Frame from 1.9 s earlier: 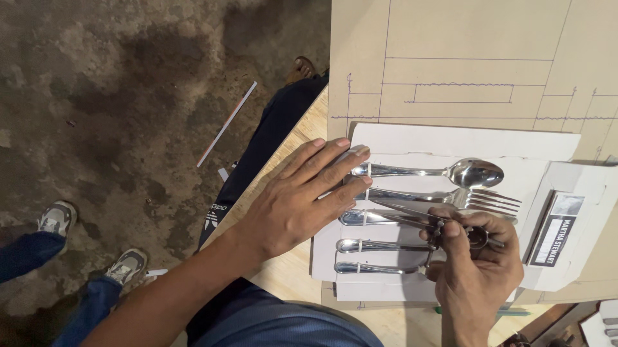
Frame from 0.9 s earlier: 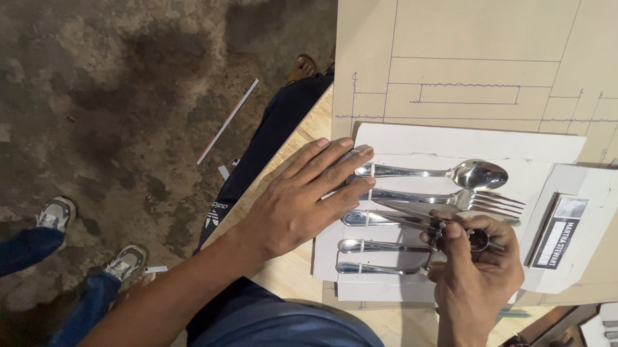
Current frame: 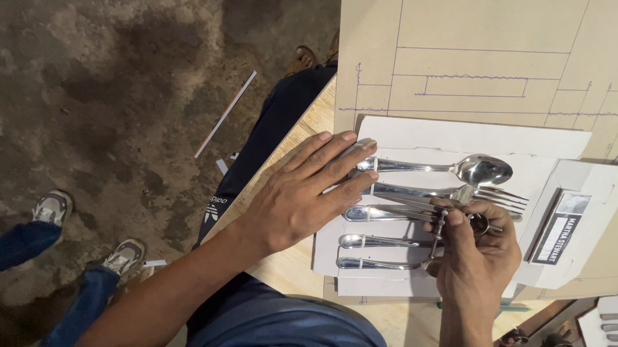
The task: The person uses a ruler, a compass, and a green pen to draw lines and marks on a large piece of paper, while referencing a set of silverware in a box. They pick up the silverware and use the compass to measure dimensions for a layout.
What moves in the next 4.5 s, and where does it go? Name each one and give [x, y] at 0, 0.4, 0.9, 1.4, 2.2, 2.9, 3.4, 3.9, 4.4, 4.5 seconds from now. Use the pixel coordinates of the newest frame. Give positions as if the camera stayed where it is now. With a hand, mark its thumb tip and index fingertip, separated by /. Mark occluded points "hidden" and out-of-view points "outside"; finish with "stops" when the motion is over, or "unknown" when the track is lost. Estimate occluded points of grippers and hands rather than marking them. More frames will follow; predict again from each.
left hand: [352, 198]/[372, 176] [353, 200]/[372, 176] [353, 201]/[371, 176] [355, 205]/[370, 174] [356, 228]/[358, 203] [352, 231]/[365, 201] [353, 217]/[364, 203] [353, 236]/[361, 213] stops
right hand: [457, 212]/[466, 208] [457, 211]/[466, 207] [460, 212]/[471, 210] [457, 223]/[472, 226] [463, 223]/[477, 221] [466, 223]/[482, 221] [464, 218]/[481, 214] [464, 217]/[479, 214] [462, 221]/[474, 223] [461, 224]/[475, 221]

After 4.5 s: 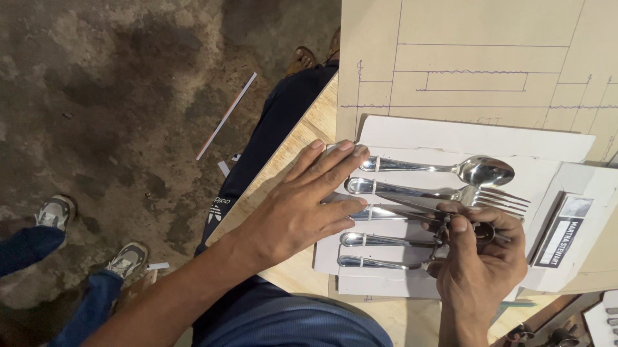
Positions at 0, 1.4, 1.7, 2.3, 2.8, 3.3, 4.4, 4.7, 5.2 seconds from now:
white cardboard box of silverware: [465, 204] [465, 204] [464, 202] [483, 185] [534, 142] [525, 152] [470, 132] [473, 158] [471, 156]
small metal divider compass: [446, 219] [448, 224] [483, 243] [473, 273] [442, 269] [426, 266] [463, 259] [504, 260] [439, 191]
left hand: [353, 232]/[362, 210] [352, 233]/[362, 211] [367, 193]/[371, 176] [373, 247]/[420, 200] [410, 231]/[415, 218] [386, 262]/[386, 253] [360, 212]/[380, 191] [369, 226]/[384, 199] [416, 209]/[414, 200]
right hand: [462, 219]/[476, 216] [463, 220]/[480, 224] [507, 250]/[529, 242] [478, 286]/[489, 264] [434, 278]/[449, 247] [419, 275]/[432, 247] [477, 247]/[488, 213] [508, 252]/[519, 227] [441, 192]/[466, 144]

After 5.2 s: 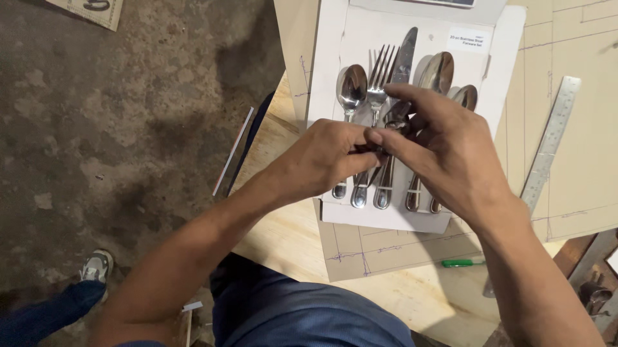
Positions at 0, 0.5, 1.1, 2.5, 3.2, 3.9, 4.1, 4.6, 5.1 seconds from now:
small metal divider compass: [389, 140] [395, 147] stops
left hand: [378, 162]/[380, 159] [388, 163]/[375, 165] [388, 168]/[367, 167] [387, 168]/[367, 167] [386, 167]/[367, 170] [385, 166]/[368, 166] [384, 165]/[363, 167] [384, 165]/[373, 168] [387, 165]/[370, 166]
right hand: [383, 134]/[393, 93] [415, 166]/[411, 150] [407, 172]/[416, 154] [410, 174]/[414, 150] stops

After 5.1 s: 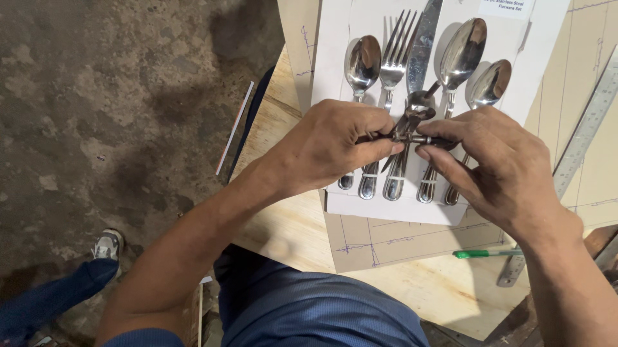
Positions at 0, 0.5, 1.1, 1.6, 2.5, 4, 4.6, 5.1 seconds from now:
white cardboard box of silverware: [418, 82] [418, 82] [418, 82] [418, 82] [423, 51] [427, 11] stops
small metal divider compass: [407, 128] [405, 130] [407, 134] [406, 133] [471, 183] [414, 46] [401, 46] [399, 48]
left hand: [396, 151]/[377, 151] [392, 152]/[375, 155] [397, 155]/[382, 153] [394, 156]/[382, 152] [376, 184]/[397, 127] [372, 192]/[374, 150] [369, 189]/[372, 149] [368, 189]/[372, 148]
right hand: [423, 156]/[429, 128] [421, 159]/[425, 133] [424, 161]/[428, 133] [425, 160]/[429, 132] [502, 185]/[502, 158] [406, 31]/outside [390, 32]/[403, 5] [389, 30]/[405, 2]

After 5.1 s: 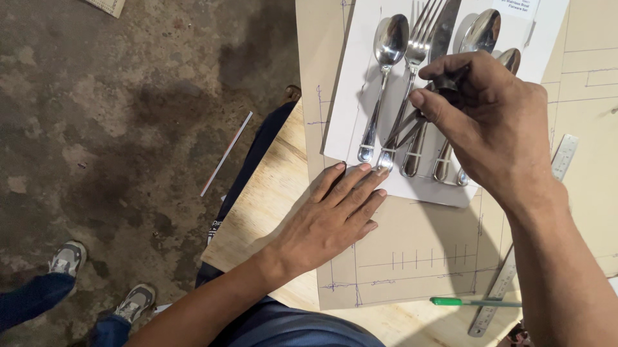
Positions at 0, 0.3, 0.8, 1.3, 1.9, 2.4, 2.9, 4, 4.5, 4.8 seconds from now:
white cardboard box of silverware: [436, 69] [436, 69] [436, 69] [436, 69] [436, 69] [436, 69] [495, 29] [513, 69] stops
small metal divider compass: [425, 109] [419, 106] [417, 118] [418, 214] [405, 231] [406, 243] [449, 160] [404, 141] [587, 223] [590, 215]
left hand: [374, 229]/[381, 191] [374, 228]/[378, 192] [408, 145]/[401, 142] [400, 238]/[402, 222] [380, 271]/[378, 262] [383, 257]/[387, 245] [412, 118]/[426, 46] [376, 176]/[372, 171] [432, 252]/[440, 238] [498, 251]/[535, 234]
right hand: [418, 93]/[434, 73] [417, 93]/[433, 75] [425, 108]/[440, 84] [428, 225]/[433, 200] [407, 263]/[420, 236] [401, 267]/[417, 250] [450, 176]/[471, 159] [393, 150]/[412, 128] [585, 214]/outside [504, 339]/[501, 304]

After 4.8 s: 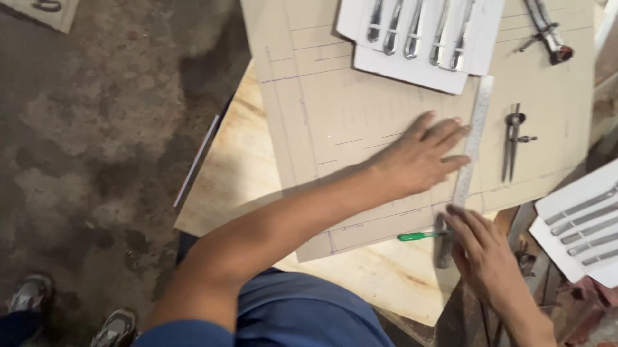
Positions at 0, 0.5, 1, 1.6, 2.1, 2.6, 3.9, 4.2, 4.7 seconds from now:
steel ruler: [466, 172] [473, 185] [321, 187] [317, 158] [318, 147] [316, 141] [319, 144] [317, 146] [321, 152]
green pen: [435, 235] [540, 297] [416, 272] [389, 245] [382, 244] [380, 243] [379, 128] [377, 131] [395, 227]
left hand: [441, 173]/[465, 152] [471, 215]/[496, 174] [333, 249]/[338, 185] [333, 211]/[312, 133] [336, 205]/[313, 128] stops
right hand: [455, 244]/[447, 211] [507, 268]/[516, 272] [379, 237]/[383, 225] [350, 222]/[355, 214] [346, 221]/[353, 212] [347, 218]/[355, 213] [339, 122]/[339, 112] [339, 129]/[340, 120] [358, 213]/[359, 202]

